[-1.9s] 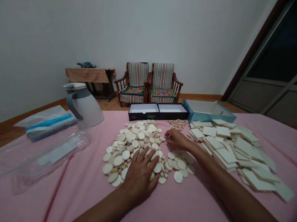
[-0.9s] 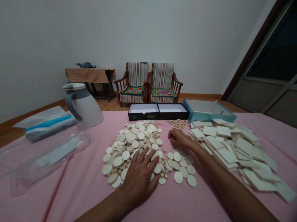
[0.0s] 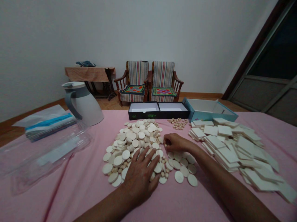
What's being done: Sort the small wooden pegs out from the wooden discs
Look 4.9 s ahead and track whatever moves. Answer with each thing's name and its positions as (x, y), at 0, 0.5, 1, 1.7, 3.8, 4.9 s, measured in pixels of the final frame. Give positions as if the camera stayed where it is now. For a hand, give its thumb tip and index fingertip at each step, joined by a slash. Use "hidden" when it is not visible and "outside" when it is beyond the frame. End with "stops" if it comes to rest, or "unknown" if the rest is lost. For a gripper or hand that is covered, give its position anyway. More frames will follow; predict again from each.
round wooden disc: (161, 140) (161, 139) (174, 142) hidden (173, 148) hidden
left hand: (155, 175)/(162, 157) (155, 174)/(162, 157) (156, 174)/(162, 158) (155, 174)/(162, 157) (155, 174)/(161, 157) (152, 164)/(155, 157)
right hand: (169, 147)/(166, 146) (165, 143)/(161, 139) (176, 141)/(179, 144) (166, 139)/(163, 140) unknown

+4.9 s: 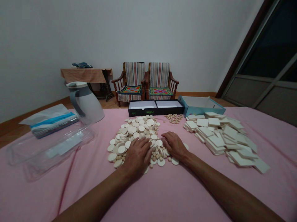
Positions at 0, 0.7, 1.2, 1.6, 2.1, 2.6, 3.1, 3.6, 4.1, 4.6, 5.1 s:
bunch of wooden discs: hidden hidden hidden (158, 146) (159, 147) (160, 147) (159, 147) (175, 141) hidden hidden hidden
right hand: (163, 140)/(161, 138) (162, 145)/(160, 140) (178, 139)/(176, 136) (160, 156)/(160, 155) (165, 152)/(163, 151) (165, 151)/(163, 151) (161, 154)/(162, 152) (172, 139)/(170, 137) (156, 156)/(156, 155) (177, 137)/(177, 136) (166, 148)/(164, 147)

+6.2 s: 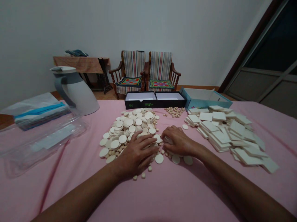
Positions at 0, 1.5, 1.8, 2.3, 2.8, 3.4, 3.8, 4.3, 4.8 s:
small wooden peg: hidden (170, 156) (168, 152) (174, 112) hidden hidden hidden hidden hidden
right hand: (164, 146)/(162, 141) (174, 155)/(174, 153) (173, 151)/(172, 153) (175, 116)/(173, 116) (169, 154)/(167, 155) (165, 143)/(162, 140) (164, 144)/(162, 144) (171, 126)/(170, 124) (164, 140)/(161, 139)

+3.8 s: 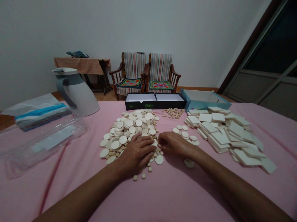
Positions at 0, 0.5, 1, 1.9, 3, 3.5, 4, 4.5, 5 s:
left hand: (153, 153)/(158, 150) (152, 153)/(158, 150) (152, 152)/(159, 150) (157, 149)/(164, 144) (156, 150)/(162, 147) (155, 150)/(160, 146) stops
right hand: (164, 145)/(162, 145) (171, 127)/(170, 125) (164, 141)/(161, 140) (167, 131)/(166, 133) (165, 127)/(162, 128) (159, 130)/(157, 130) (166, 142)/(163, 143) (168, 139)/(165, 139) (162, 152)/(160, 154)

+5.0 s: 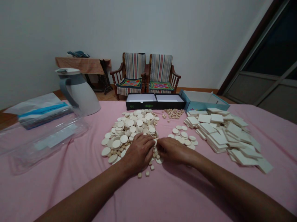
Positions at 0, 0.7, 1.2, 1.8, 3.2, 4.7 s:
round wooden disc: hidden (158, 128) (174, 131) (175, 131) hidden hidden
left hand: (153, 149)/(158, 145) (152, 148)/(157, 146) (152, 148)/(156, 146) (151, 147)/(156, 147) (149, 144)/(154, 142) (147, 144)/(151, 143)
right hand: (162, 151)/(160, 153) (159, 130)/(158, 128) (177, 132)/(175, 135) (161, 141)/(157, 141) (175, 138)/(172, 133) (160, 140)/(156, 139)

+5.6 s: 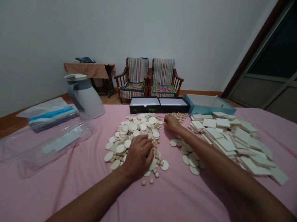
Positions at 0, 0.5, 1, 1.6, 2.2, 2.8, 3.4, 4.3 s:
small wooden pegs: (165, 121) (160, 118) (157, 116) (165, 112) (166, 112) hidden hidden hidden
right hand: (167, 122)/(164, 121) (161, 119)/(159, 119) (159, 117)/(157, 116) (166, 114)/(163, 113) (165, 114)/(163, 112) (163, 127)/(160, 126) (179, 130)/(174, 127) (168, 131)/(165, 130)

